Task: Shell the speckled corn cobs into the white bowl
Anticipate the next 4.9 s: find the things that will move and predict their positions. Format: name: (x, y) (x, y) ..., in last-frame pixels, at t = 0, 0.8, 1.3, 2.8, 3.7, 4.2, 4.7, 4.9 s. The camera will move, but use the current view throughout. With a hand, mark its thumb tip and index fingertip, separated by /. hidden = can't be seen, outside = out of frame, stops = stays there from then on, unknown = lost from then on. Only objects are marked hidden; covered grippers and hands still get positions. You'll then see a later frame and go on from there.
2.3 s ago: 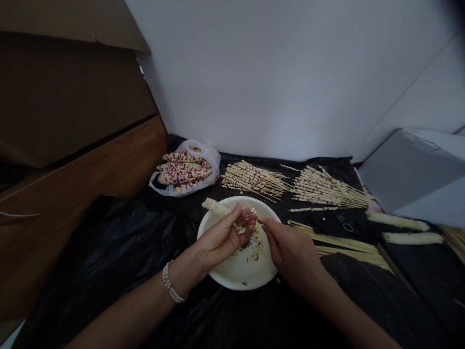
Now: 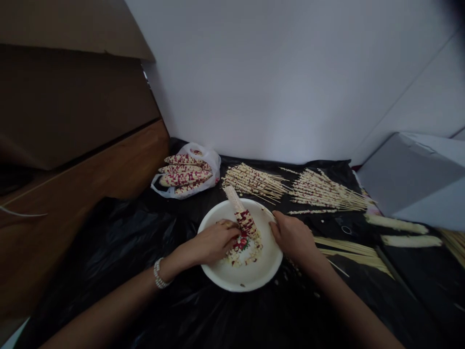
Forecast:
partly shelled speckled corn cob: (240, 210) (244, 207) (233, 219) (237, 214) stops
bamboo skewer threaded with kernels: (305, 242) (299, 238) (290, 231) (290, 231) (296, 228) (277, 241) (278, 242) (283, 238)
handful of loose corn kernels: (246, 253) (253, 247) (243, 265) hidden (231, 232) (236, 238) stops
left hand: (240, 240)/(248, 237) (260, 265)/(260, 222) (245, 259)/(253, 262) (263, 296)/(249, 283) (238, 214)/(246, 222) (238, 219)/(255, 221) (243, 224)/(253, 225) (238, 220)/(251, 219)
right hand: (273, 222)/(273, 224) (271, 219)/(270, 220) (271, 221)/(270, 222) (271, 220)/(270, 223) (274, 217)/(274, 213) (255, 237)/(249, 238) (257, 234)/(252, 240) (261, 232)/(257, 238)

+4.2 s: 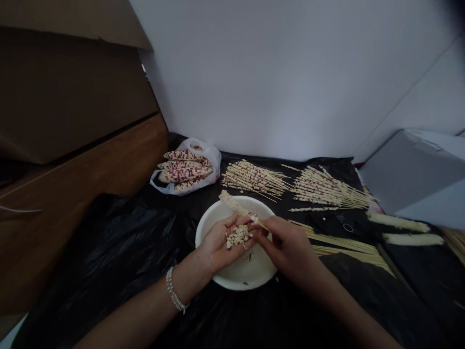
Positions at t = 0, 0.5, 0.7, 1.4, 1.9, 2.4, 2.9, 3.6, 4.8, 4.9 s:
bamboo skewer threaded with kernels: (280, 238) (281, 240) (286, 236) (274, 243) (285, 240) (287, 235) (300, 249) (300, 252) (297, 257) (297, 250)
handful of loose corn kernels: (238, 236) (242, 238) (241, 235) (240, 239) (245, 244) (236, 235) (227, 228) (226, 228) (238, 234) (237, 232)
left hand: (240, 216)/(257, 218) (245, 221)/(255, 222) (240, 217)/(253, 217) (243, 215)/(263, 214) (255, 227)/(258, 223) (247, 218)/(249, 213) (236, 206)/(238, 200) (235, 207)/(238, 198) (243, 213)/(248, 213) (235, 207)/(251, 210)
right hand: (257, 234)/(251, 236) (259, 232)/(254, 238) (263, 230)/(259, 235) (252, 237)/(246, 238) (262, 226)/(260, 231) (269, 221)/(262, 225) (271, 231)/(258, 220) (272, 234)/(256, 221) (268, 235)/(259, 234) (268, 229)/(263, 232)

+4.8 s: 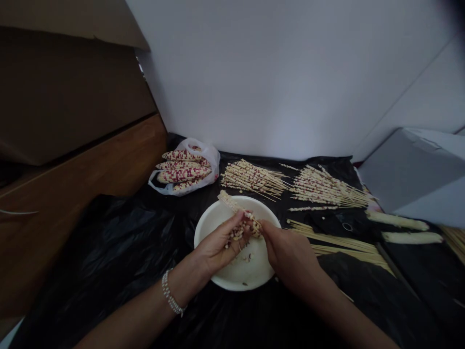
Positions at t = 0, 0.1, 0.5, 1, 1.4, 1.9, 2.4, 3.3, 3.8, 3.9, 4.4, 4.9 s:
bamboo skewer threaded with kernels: (296, 257) (297, 250) (283, 241) (282, 241) (282, 232) (287, 239) (293, 247) (300, 256) (305, 258) (305, 258) (304, 261) (304, 264)
handful of loose corn kernels: (237, 235) (236, 233) (241, 234) (242, 241) (242, 247) (226, 225) (226, 226) (227, 227) (227, 228) (226, 229) (229, 231) (234, 238)
left hand: (242, 213)/(247, 213) (234, 207)/(250, 210) (232, 208)/(258, 213) (250, 224)/(253, 223) (256, 232)/(259, 226) (235, 210)/(237, 202) (235, 207)/(237, 203) (236, 212)/(237, 201) (239, 213)/(239, 207) (240, 213)/(240, 208) (242, 213)/(243, 211) (247, 219)/(250, 215)
right hand: (267, 235)/(258, 234) (267, 229)/(262, 232) (260, 233)/(253, 229) (259, 230)/(257, 239) (260, 229)/(260, 230) (266, 225)/(259, 234) (266, 233)/(251, 224) (268, 236)/(253, 225) (271, 239)/(257, 232) (272, 240)/(257, 232) (271, 240)/(256, 231) (269, 240)/(258, 236)

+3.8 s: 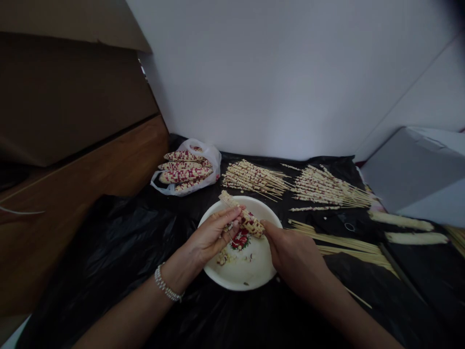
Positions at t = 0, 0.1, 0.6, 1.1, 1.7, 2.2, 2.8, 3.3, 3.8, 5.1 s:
bamboo skewer threaded with kernels: (307, 258) (306, 258) (305, 261) (306, 264) (280, 244) (283, 247) (284, 248) (277, 242) (282, 249) (289, 245)
handful of loose corn kernels: (228, 228) (227, 229) (230, 231) (235, 238) (242, 234) (242, 238) (242, 234) (243, 236) (242, 236) (229, 232)
left hand: (240, 213)/(240, 207) (241, 213)/(241, 208) (243, 213)/(244, 211) (248, 219)/(251, 215) (230, 208)/(258, 213) (234, 207)/(263, 217) (230, 206)/(260, 214) (232, 207)/(261, 215) (230, 207)/(261, 213) (237, 213)/(238, 204)
right hand: (273, 239)/(258, 232) (273, 240)/(258, 232) (272, 240)/(257, 231) (271, 240)/(259, 236) (261, 233)/(253, 232) (255, 237)/(246, 228) (257, 236)/(252, 240) (259, 234)/(249, 229) (258, 240)/(250, 242) (266, 231)/(256, 234)

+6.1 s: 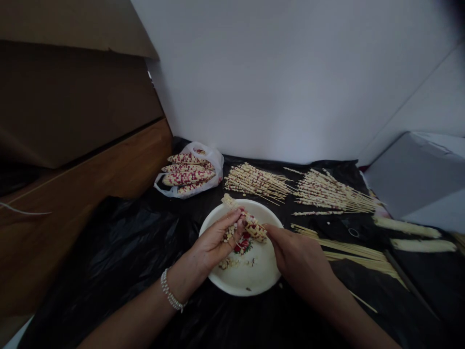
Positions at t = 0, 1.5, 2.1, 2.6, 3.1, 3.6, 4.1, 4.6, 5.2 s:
bamboo skewer threaded with kernels: (309, 261) (315, 268) (307, 267) (274, 231) (266, 243) (263, 238) (284, 224) (292, 276) (290, 281)
handful of loose corn kernels: (230, 234) (233, 237) (237, 241) (213, 218) (214, 218) (237, 241) (226, 228) (245, 242) (242, 240)
left hand: (239, 216)/(239, 206) (241, 218)/(240, 209) (245, 216)/(248, 214) (216, 199)/(220, 191) (213, 195)/(218, 194) (241, 213)/(245, 212) (231, 207)/(235, 203) (240, 214)/(262, 219) (241, 216)/(257, 218)
right hand: (276, 240)/(262, 236) (277, 245)/(261, 231) (274, 242)/(259, 229) (280, 239)/(279, 238) (275, 256)/(270, 264) (271, 251)/(266, 254) (297, 230)/(287, 218) (284, 236)/(272, 228) (301, 236)/(308, 246)

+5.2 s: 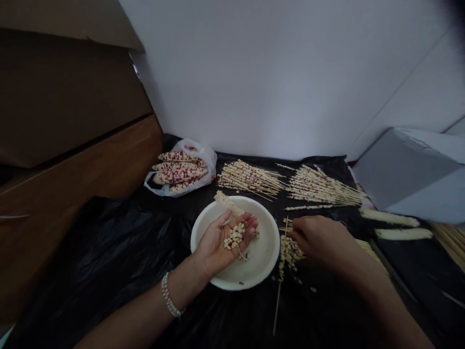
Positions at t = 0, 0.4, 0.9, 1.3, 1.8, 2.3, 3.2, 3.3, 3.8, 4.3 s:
bamboo skewer threaded with kernels: (281, 274) (280, 274) (302, 265) (274, 247) (279, 229) (264, 235) (275, 232) (276, 231) (283, 228) (292, 239)
handful of loose corn kernels: (235, 237) (233, 237) (232, 236) (232, 233) (232, 228) (232, 229) (235, 237) (235, 237) (232, 234) (224, 228)
left hand: (233, 213)/(249, 214) (233, 215)/(246, 215) (227, 214)/(245, 214) (220, 209)/(244, 210) (223, 211)/(241, 207) (223, 210)/(246, 209) (243, 223)/(246, 217) (243, 222)/(247, 216) (240, 222)/(240, 210) (231, 214)/(232, 202)
right hand: (292, 230)/(298, 239) (286, 234)/(289, 244) (294, 212)/(298, 228) (243, 232)/(244, 239) (250, 220)/(246, 224) (244, 231)/(239, 234) (251, 220)/(244, 222) (252, 220)/(245, 223) (251, 215)/(251, 212) (254, 221)/(251, 227)

